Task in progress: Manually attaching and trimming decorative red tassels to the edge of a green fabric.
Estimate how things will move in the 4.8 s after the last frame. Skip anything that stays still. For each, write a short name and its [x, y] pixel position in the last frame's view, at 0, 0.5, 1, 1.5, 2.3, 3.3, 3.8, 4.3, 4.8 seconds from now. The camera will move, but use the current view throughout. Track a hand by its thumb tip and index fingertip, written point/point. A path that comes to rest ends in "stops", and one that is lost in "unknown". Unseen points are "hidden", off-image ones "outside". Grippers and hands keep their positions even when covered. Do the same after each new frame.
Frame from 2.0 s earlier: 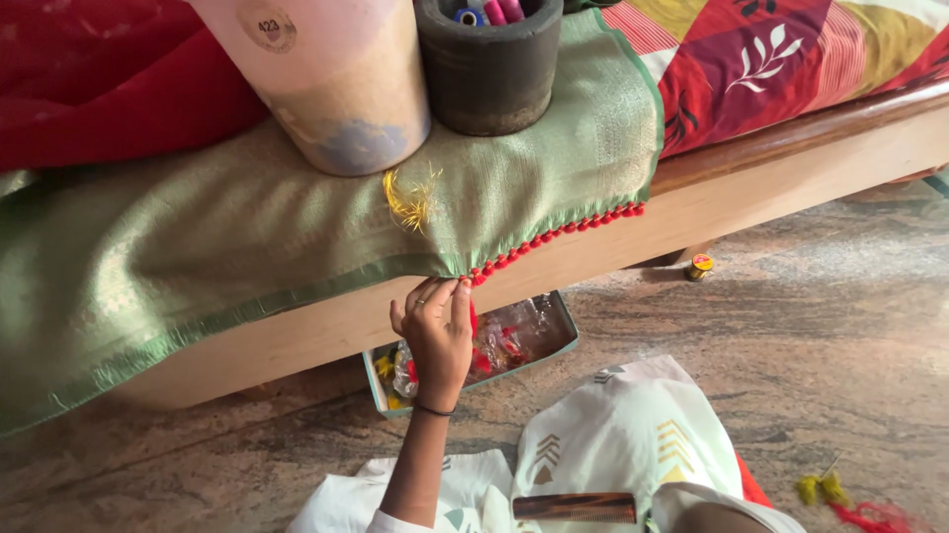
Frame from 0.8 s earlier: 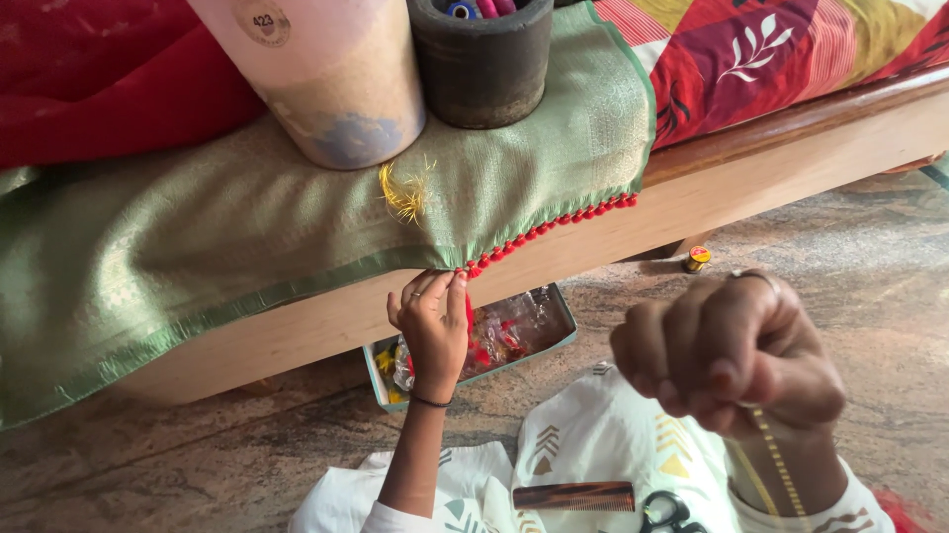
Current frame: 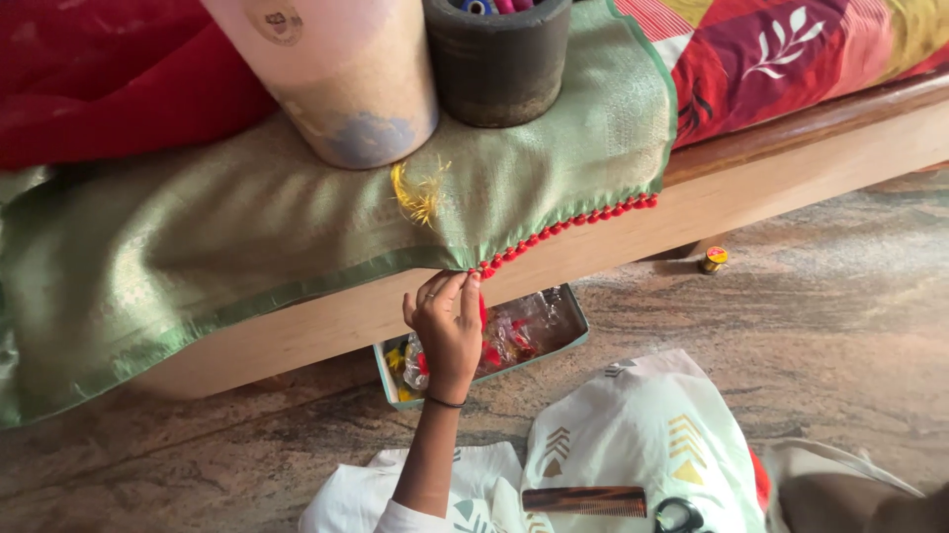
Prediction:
red tassel thread bundle: [482, 308] [481, 309] [489, 319] [483, 321] [466, 323] [479, 325] [462, 324] [473, 321] [489, 319]
gold thread strand: [613, 348] [526, 302] [476, 276] [478, 281] hidden [481, 287] stops
left hand: [476, 279]/[473, 277] [475, 277]/[471, 276] [477, 284]/[490, 284] [478, 286]/[489, 288] [471, 290]/[467, 287] [469, 290]/[480, 286] stops

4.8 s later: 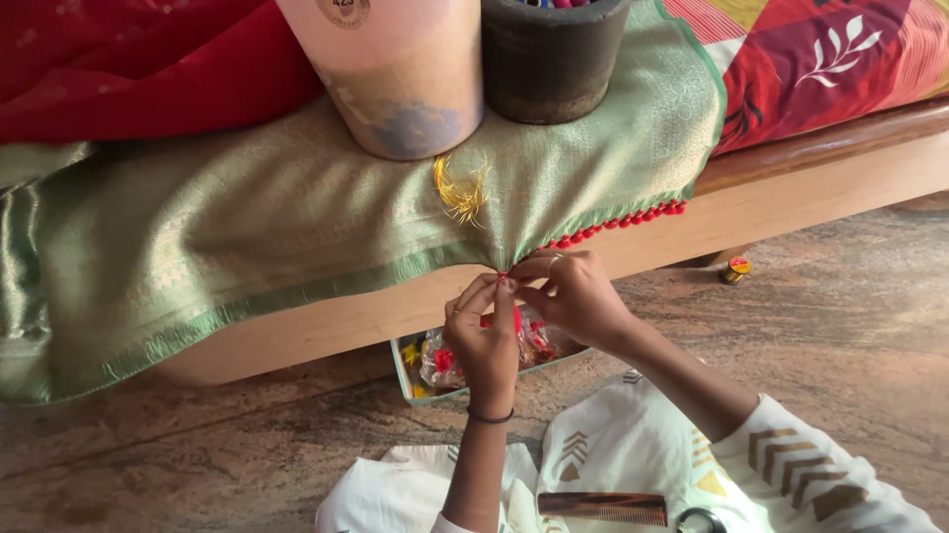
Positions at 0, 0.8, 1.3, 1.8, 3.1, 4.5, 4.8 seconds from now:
red tassel thread bundle: [515, 317] [499, 318] [490, 320] [492, 322] [532, 322] [526, 322] [531, 316]
left hand: [504, 286]/[507, 282] [505, 287]/[499, 280] [506, 289]/[506, 284] [508, 289]/[505, 283] [520, 286]/[518, 291] [517, 285]/[522, 296] [526, 287]/[527, 297]
right hand: [522, 281]/[513, 272] [474, 262]/[483, 257] [535, 290]/[520, 280] [535, 286]/[517, 279] [557, 286]/[544, 272] [546, 287]/[540, 270] [541, 273]/[540, 265]

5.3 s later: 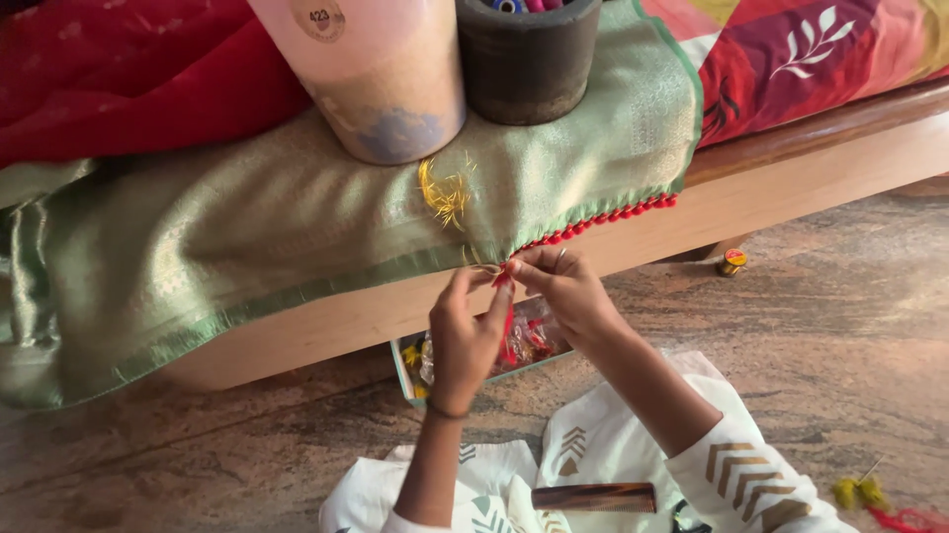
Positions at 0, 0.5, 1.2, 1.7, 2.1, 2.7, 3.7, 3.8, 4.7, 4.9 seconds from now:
red tassel thread bundle: [507, 311] [508, 308] [513, 312] [506, 275] [518, 310] [511, 313] [510, 292] [509, 292] [503, 307] [506, 308]
gold thread strand: [483, 266] [496, 270] [501, 280] [500, 281] [505, 277] [507, 268] [495, 262] stops
left hand: [510, 285]/[509, 280] [489, 272]/[489, 267] [501, 278]/[496, 274] [495, 272]/[492, 272] [493, 271]/[496, 273] [499, 266]/[504, 271] [486, 263]/[484, 264] [487, 260]/[483, 263] [490, 271]/[487, 276] [492, 270]/[488, 276]
right hand: [515, 265]/[509, 267] [519, 266]/[515, 270] [514, 275]/[515, 268] [507, 287]/[511, 270] [522, 274]/[519, 271] [517, 280]/[517, 282] [515, 269]/[515, 263] stops

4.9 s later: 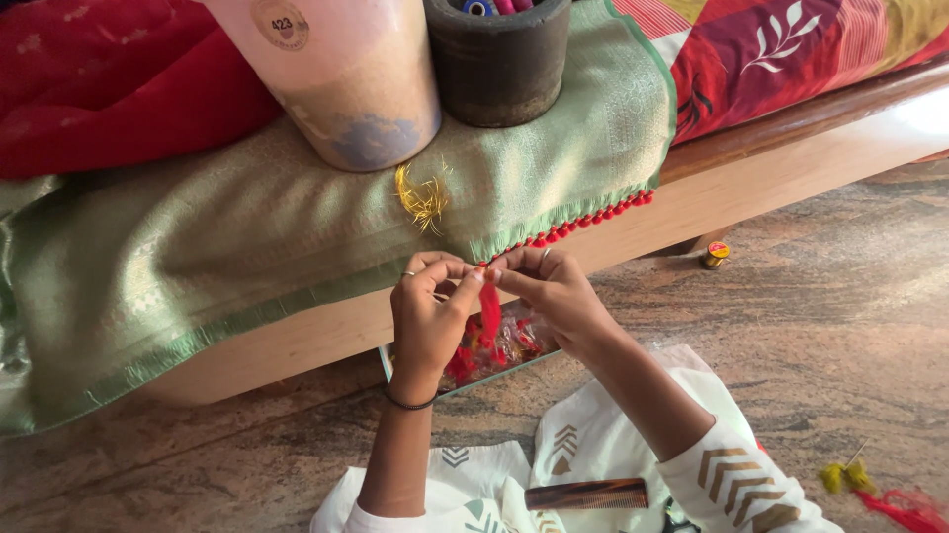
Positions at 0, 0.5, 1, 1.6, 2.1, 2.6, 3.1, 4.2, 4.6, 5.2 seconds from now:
black-handled scissors: [675, 515] [675, 515] [675, 515] [675, 515] [675, 515] outside [710, 427] [628, 346] [629, 342] [640, 335]
red tassel thread bundle: [491, 308] [503, 298] [506, 297] [486, 270] [499, 286] [499, 286] [491, 279] [487, 302] [484, 286] [484, 286]
left hand: [475, 271]/[472, 276] [459, 251]/[484, 258] [468, 242]/[473, 275] [494, 265]/[473, 263] [477, 268]/[473, 269] [476, 268]/[474, 266] [462, 268]/[463, 268] [470, 270]/[472, 273] [474, 271]/[475, 273] [419, 262]/[423, 271]
right hand: [497, 272]/[492, 272] [519, 243]/[516, 243] [506, 242]/[503, 242] [664, 524]/[654, 516] outside/[664, 527] outside [658, 479]/[678, 482] [623, 397]/[635, 410] [622, 397]/[638, 410] [630, 388]/[649, 403]

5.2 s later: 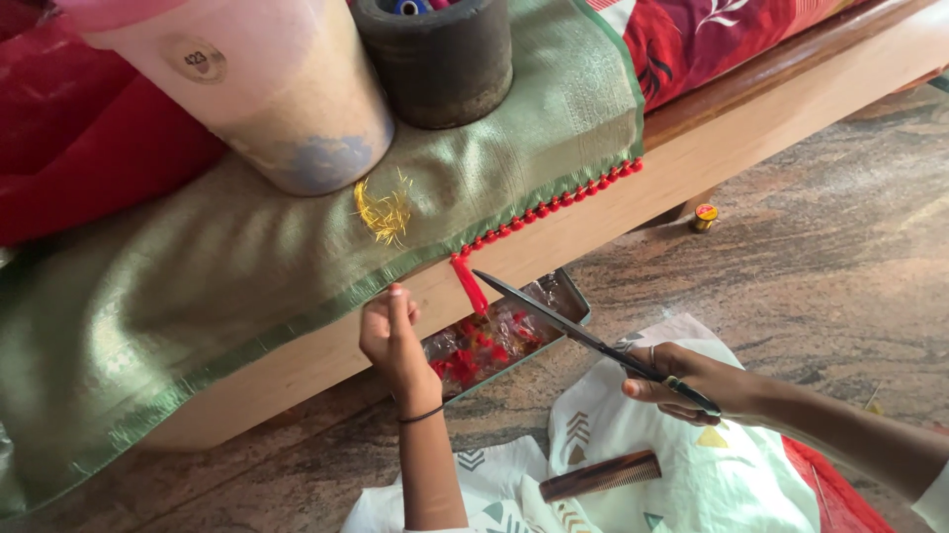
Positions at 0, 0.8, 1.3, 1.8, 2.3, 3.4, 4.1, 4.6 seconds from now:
black-handled scissors: [608, 351] [616, 326] [598, 289] [588, 293] [566, 285] [556, 285] [579, 300] hidden
red tassel thread bundle: [470, 287] [470, 287] [470, 287] [470, 339] [466, 340] [471, 338] [472, 343] [481, 347]
left hand: [397, 287]/[403, 294] [428, 283]/[440, 279] [447, 285]/[464, 286] [447, 301]/[462, 292] [447, 305]/[462, 296] [451, 302]/[467, 299] [451, 302]/[463, 299] [463, 314]/[474, 305]
right hand: [627, 385]/[650, 395] [648, 361]/[663, 352] [642, 329]/[660, 296] [640, 331]/[646, 289] [616, 319]/[618, 274] [614, 322]/[631, 276] [627, 333]/[649, 306] outside

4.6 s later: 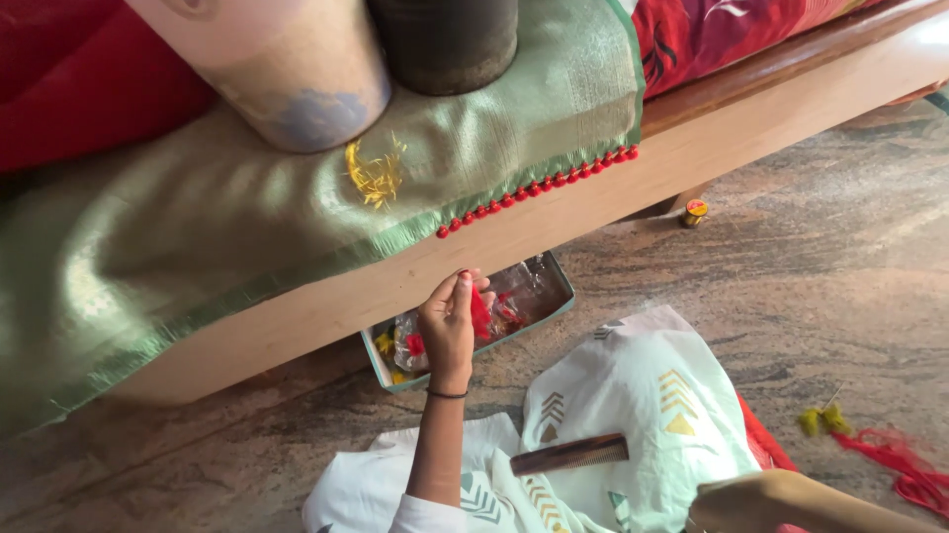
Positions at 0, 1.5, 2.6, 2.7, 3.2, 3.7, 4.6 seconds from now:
red tassel thread bundle: [479, 311] [595, 386] [595, 386] [595, 386] [595, 386] [595, 386] hidden
left hand: [464, 278]/[475, 270] [415, 247]/[435, 250] [463, 249]/[471, 244] [471, 248]/[478, 241] [455, 256]/[480, 230] [485, 255]/[491, 240] [428, 267]/[418, 254]
right hand: [717, 531]/[701, 531] [518, 267]/[500, 264] [587, 175]/[558, 184] [584, 178]/[558, 185] [578, 262]/[570, 257] [640, 414]/[634, 416] [481, 315]/[474, 301]

